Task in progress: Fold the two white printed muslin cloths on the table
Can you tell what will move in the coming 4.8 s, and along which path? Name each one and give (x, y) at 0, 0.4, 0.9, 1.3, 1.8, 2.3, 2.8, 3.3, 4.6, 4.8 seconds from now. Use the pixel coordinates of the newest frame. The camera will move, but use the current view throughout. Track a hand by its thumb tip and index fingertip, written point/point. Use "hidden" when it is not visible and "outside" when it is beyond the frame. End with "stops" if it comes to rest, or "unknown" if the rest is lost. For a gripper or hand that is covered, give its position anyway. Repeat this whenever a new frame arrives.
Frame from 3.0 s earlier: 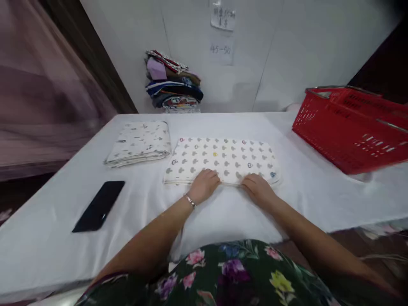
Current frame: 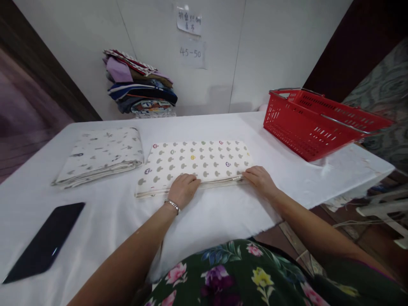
left hand: (198, 183)/(200, 184) (199, 185)/(200, 186) (201, 188)/(201, 186) (199, 187)/(201, 186) (199, 188)/(198, 188) (198, 188)/(199, 188) (197, 188)/(199, 189) (197, 189)/(199, 189) (200, 191)/(201, 187) (200, 192)/(201, 188)
right hand: (246, 178)/(240, 175) (246, 181)/(241, 180) (245, 185)/(240, 183) (247, 182)/(242, 180) (250, 182)/(243, 178) (245, 178)/(240, 170) (228, 157)/(232, 150) (236, 144)/(242, 145) (239, 142)/(244, 136) (237, 155)/(239, 147)

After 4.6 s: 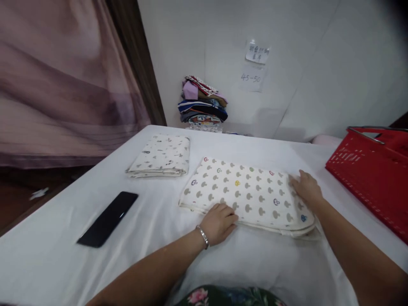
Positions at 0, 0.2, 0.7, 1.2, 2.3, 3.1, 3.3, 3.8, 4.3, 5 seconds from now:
white muslin cloth with mushroom print: (244, 191) (244, 192) (245, 193) (243, 200) (240, 197) (240, 197) (240, 197) (241, 197) (242, 194) (243, 191)
left hand: (235, 226)/(237, 222) (235, 227)/(237, 223) (234, 225)/(235, 222) (180, 201)/(177, 206) (179, 204)/(182, 205) (176, 202)/(179, 199) (179, 203)/(180, 204) (180, 201)/(179, 198) (183, 201)/(180, 195) (180, 202)/(180, 192)
right hand: (290, 178)/(298, 173) (285, 194)/(288, 184) (290, 211)/(289, 201) (243, 212)/(240, 209) (184, 205)/(184, 206) (183, 203)/(184, 205) (183, 202)/(184, 205) (183, 203)/(183, 204) (186, 208)/(183, 194) (284, 222)/(289, 208)

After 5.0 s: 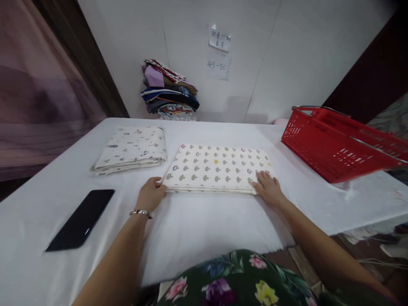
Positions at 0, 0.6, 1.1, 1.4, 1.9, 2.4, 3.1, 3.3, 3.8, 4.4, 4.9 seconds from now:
left hand: (164, 187)/(162, 180) (178, 182)/(180, 179) (205, 187)/(206, 189) (206, 186)/(205, 189) (206, 191)/(205, 190) (205, 186)/(205, 189) (206, 190)/(207, 191) (207, 189)/(207, 191) (206, 187)/(208, 189) (206, 188)/(207, 190) (205, 191)/(209, 194)
right hand: (255, 184)/(258, 174) (241, 188)/(237, 188) (229, 187)/(228, 191) (229, 188)/(227, 192) (228, 192)/(228, 193) (229, 189)/(227, 191) stops

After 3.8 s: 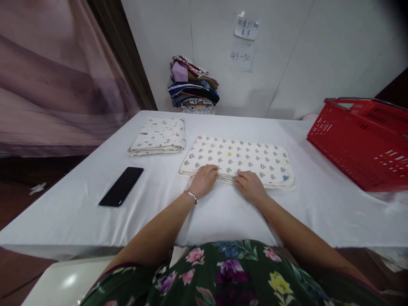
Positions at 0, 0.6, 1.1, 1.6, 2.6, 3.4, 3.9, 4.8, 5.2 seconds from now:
left hand: (218, 175)/(219, 177) (218, 176)/(218, 178) (216, 179)/(220, 182) (221, 179)/(222, 181) (221, 178)/(222, 180) (220, 179)/(219, 181) (209, 178)/(213, 176) (185, 175)/(195, 170) (185, 174)/(193, 166)
right hand: (236, 181)/(235, 181) (237, 181)/(236, 182) (238, 180)/(235, 181) (237, 180)/(235, 182) (236, 182)/(234, 183) (228, 182)/(227, 181) (229, 183)/(226, 182) (230, 184)/(223, 181) (227, 182)/(223, 181)

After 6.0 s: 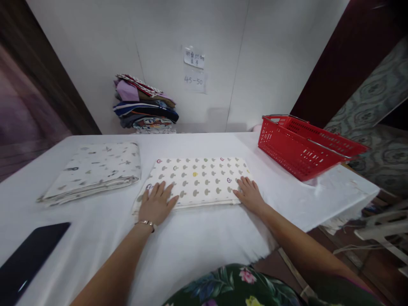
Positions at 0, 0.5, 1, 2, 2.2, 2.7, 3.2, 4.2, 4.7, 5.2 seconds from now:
left hand: (176, 198)/(172, 185) (176, 199)/(173, 187) (166, 177)/(160, 171) (164, 160)/(159, 164) (165, 159)/(159, 162) (160, 157)/(158, 159) (167, 162)/(160, 155) (162, 188)/(159, 179) (140, 195)/(141, 202) (141, 201)/(140, 206)
right hand: (236, 191)/(238, 181) (241, 186)/(239, 182) (223, 168)/(226, 160) (238, 158)/(240, 162) (237, 157)/(240, 160) (233, 151)/(236, 152) (230, 157)/(233, 150) (238, 176)/(236, 172) (211, 189)/(208, 179) (146, 212)/(146, 210)

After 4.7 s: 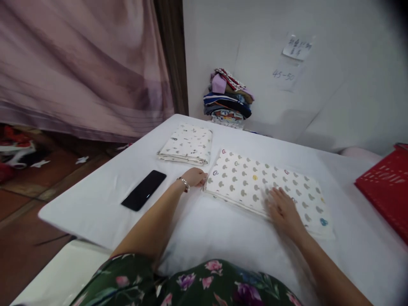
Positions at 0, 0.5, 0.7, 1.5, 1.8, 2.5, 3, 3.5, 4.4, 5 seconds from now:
left hand: (207, 175)/(205, 181) (206, 180)/(204, 184) (206, 183)/(202, 187) (205, 185)/(202, 187) (205, 187)/(201, 189) (205, 189)/(204, 189) (205, 189)/(204, 180) (204, 189)/(204, 179) (207, 186)/(203, 180) (203, 188)/(203, 182)
right hand: (271, 205)/(269, 192) (208, 192)/(208, 189) (208, 189)/(207, 190) (207, 190)/(207, 192) (209, 187)/(208, 188) (213, 185)/(211, 187) (208, 190)/(206, 191) (207, 190)/(205, 190) (206, 194)/(203, 192) (221, 185)/(223, 174)

